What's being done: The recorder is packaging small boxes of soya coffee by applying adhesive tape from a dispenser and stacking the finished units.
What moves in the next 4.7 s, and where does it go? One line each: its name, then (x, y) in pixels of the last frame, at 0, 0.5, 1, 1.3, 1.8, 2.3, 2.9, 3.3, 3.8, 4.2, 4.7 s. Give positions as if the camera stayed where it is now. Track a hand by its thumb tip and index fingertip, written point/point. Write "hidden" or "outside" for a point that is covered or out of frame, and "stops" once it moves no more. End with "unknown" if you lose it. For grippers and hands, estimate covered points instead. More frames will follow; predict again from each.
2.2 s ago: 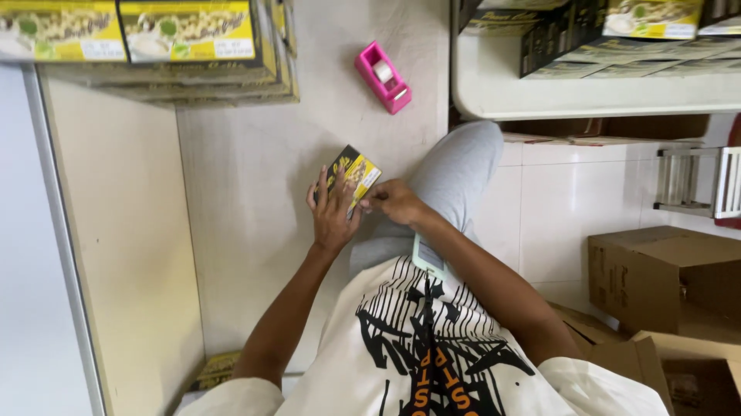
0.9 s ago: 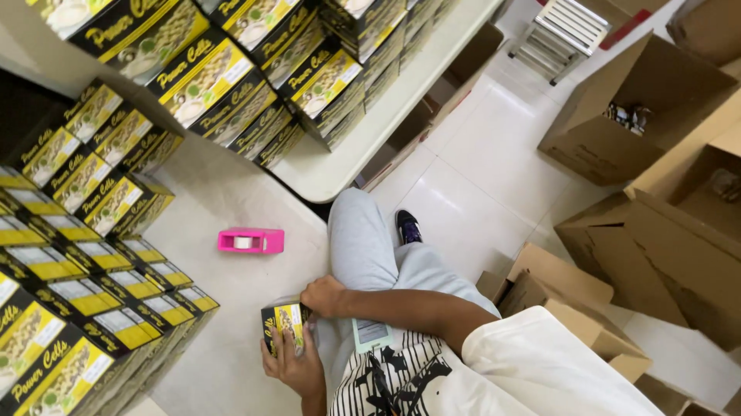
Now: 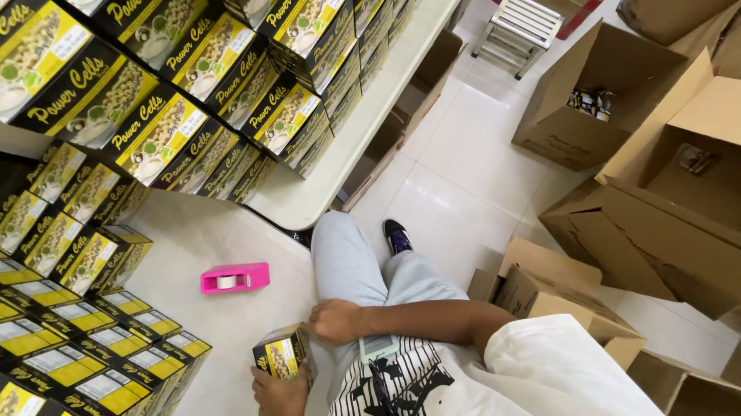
black and yellow soya coffee box: (281, 356) (213, 341) (164, 233) (151, 218) (144, 223) stops
black and yellow soya coffee box: (160, 136) (160, 136) (160, 136) (160, 136) (160, 136) (191, 149) (209, 198) (307, 388) (298, 387) stops
left hand: (307, 362)/(249, 367) (238, 339)/(189, 349) (193, 236)/(165, 199) (181, 218)/(177, 184) (170, 227)/(160, 196) (246, 169)/(190, 125) (237, 224)/(187, 167) (338, 383)/(294, 366) (255, 309)/(223, 287) (244, 294)/(239, 280) (240, 282)/(238, 269)
right hand: (322, 338)/(311, 327) (336, 360)/(332, 351) (333, 365)/(328, 354) (346, 364)/(341, 355) (339, 366)/(333, 356) (325, 359)/(325, 351) (340, 341)/(329, 337) (287, 272)/(288, 272) (275, 294)/(285, 289) (292, 283)/(297, 275) (298, 277)/(308, 272)

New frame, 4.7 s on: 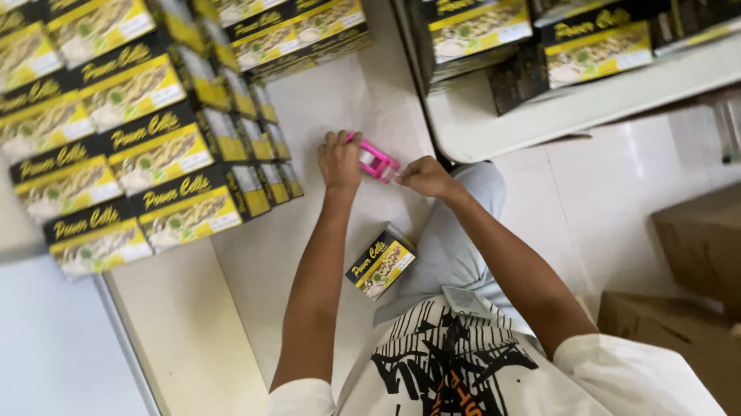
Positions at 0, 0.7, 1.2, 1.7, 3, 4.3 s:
black and yellow soya coffee box: (381, 262) (381, 262) (381, 262) (381, 262) (381, 262) (360, 253)
strip of clear tape: (396, 177) (404, 210) (412, 243) (430, 253) (426, 255) hidden
left hand: (352, 149)/(356, 136) (368, 187)/(355, 148) (399, 252)/(398, 239) (425, 275)/(425, 254) (391, 285)/(374, 267) (375, 271)/(372, 257)
right hand: (397, 181)/(405, 182) (412, 185)/(418, 185) (427, 239)/(419, 246) (450, 257)/(438, 264) (431, 252)/(426, 251) (378, 271)/(384, 276)

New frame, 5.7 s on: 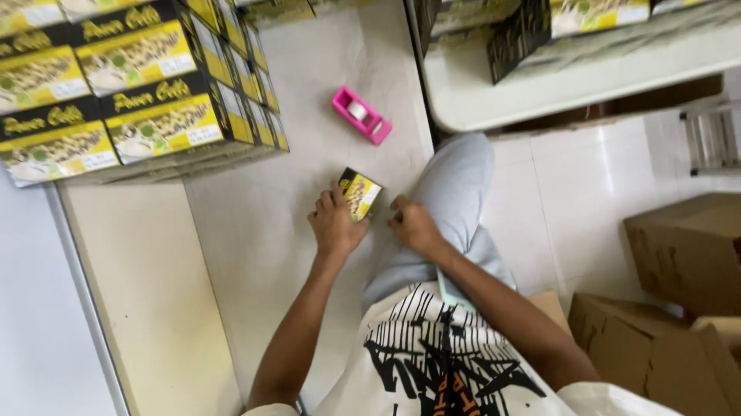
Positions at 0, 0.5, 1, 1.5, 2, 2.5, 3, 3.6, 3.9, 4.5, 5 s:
black and yellow soya coffee box: (353, 196) (358, 54) outside outside outside outside outside hidden hidden hidden hidden
black and yellow soya coffee box: hidden outside outside outside outside outside outside outside outside (383, 217) (376, 218)
left hand: (366, 219)/(333, 181) (366, 92)/(336, 16) outside outside outside outside outside outside (593, 24)/outside (389, 236)/(378, 194) (365, 117)/(373, 99)
right hand: (390, 220)/(394, 208) (392, 224)/(394, 213) (394, 215)/(392, 209) (399, 208)/(392, 203) (400, 203)/(393, 202) (397, 201)/(390, 195) (435, 218)/(425, 214) (455, 219)/(446, 214) (472, 201)/(463, 203) (399, 120)/(402, 121) (389, 132)/(402, 135)

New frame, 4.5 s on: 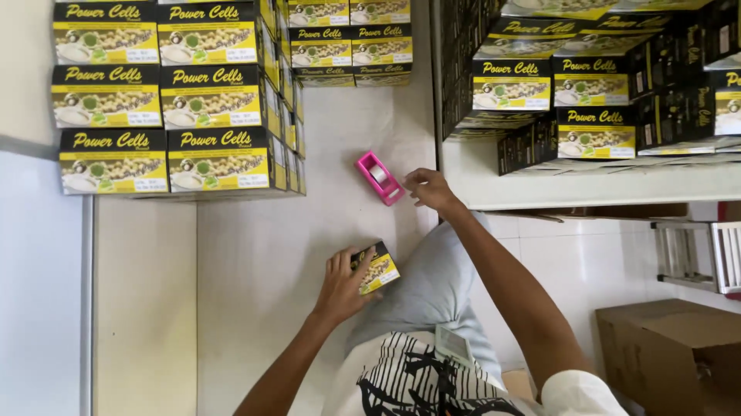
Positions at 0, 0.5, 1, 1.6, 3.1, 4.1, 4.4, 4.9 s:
black and yellow soya coffee box: (370, 269) (363, 269) (363, 269) (363, 269) (355, 233) (375, 239) (375, 223) (367, 226)
left hand: (371, 287)/(370, 246) (372, 172)/(383, 158) (368, 165)/(376, 157) (367, 207)/(367, 176) (362, 253)/(375, 239) (374, 261)/(374, 239) (382, 248)/(379, 229) (359, 248)/(333, 204)
right hand: (402, 182)/(404, 182) (391, 190)/(402, 195) (403, 204)/(409, 210) (410, 211)/(414, 216) (376, 250)/(376, 252) (375, 260)/(384, 245) (382, 243)/(385, 240) (373, 249)/(377, 241)

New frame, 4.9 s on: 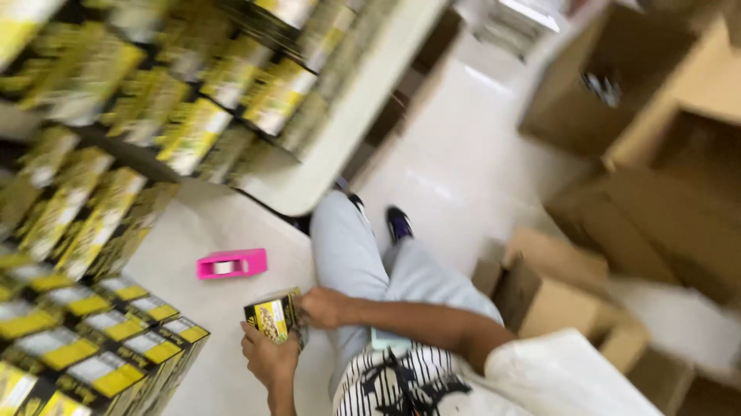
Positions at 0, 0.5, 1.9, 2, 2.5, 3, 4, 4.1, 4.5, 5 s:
black and yellow soya coffee box: (273, 320) (164, 308) (7, 111) (3, 110) (0, 108) outside outside outside hidden hidden
black and yellow soya coffee box: (317, 106) (317, 106) (317, 106) (317, 106) (317, 106) (317, 106) (327, 113) (325, 120) (298, 313) (302, 364)
left hand: (295, 331)/(239, 326) (197, 325)/(95, 305) (23, 134)/(23, 68) (24, 135)/(22, 67) (34, 140)/(17, 65) outside (331, 137)/(322, 86) (331, 145)/(321, 91) (325, 326)/(272, 297) (300, 335)/(248, 319)
right hand: (304, 323)/(302, 312) (315, 327)/(309, 315) (330, 329)/(331, 319) (331, 329)/(330, 320) (325, 334)/(325, 324) (309, 335)/(304, 330) (314, 310)/(308, 314) (317, 308)/(312, 309) (325, 256)/(320, 256) (269, 252)/(276, 248)

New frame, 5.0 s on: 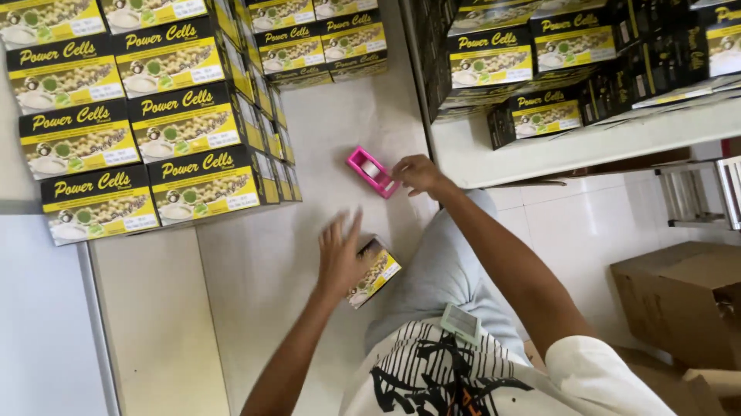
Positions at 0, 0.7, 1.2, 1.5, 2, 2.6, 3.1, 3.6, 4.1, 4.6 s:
black and yellow soya coffee box: (369, 273) (361, 269) (361, 269) (361, 249) (357, 241) (358, 240) (360, 241) (352, 223) outside outside
strip of clear tape: hidden (395, 193) (407, 199) (398, 218) (376, 263) hidden hidden hidden hidden hidden
left hand: (377, 252)/(358, 208) (359, 167)/(368, 154) (348, 199)/(344, 169) (380, 270)/(374, 240) (366, 261)/(351, 237) (370, 261)/(372, 240) (371, 274)/(368, 239) (363, 240)/(326, 199) (342, 21)/outside (292, 14)/outside
right hand: (391, 174)/(393, 176) (397, 196)/(407, 199) (407, 197)/(413, 200) (399, 216)/(399, 219) (374, 267)/(389, 220) (374, 263)/(386, 220) (380, 259)/(395, 210) (384, 254)/(389, 218) (383, 258)/(383, 232) (382, 253)/(381, 235)

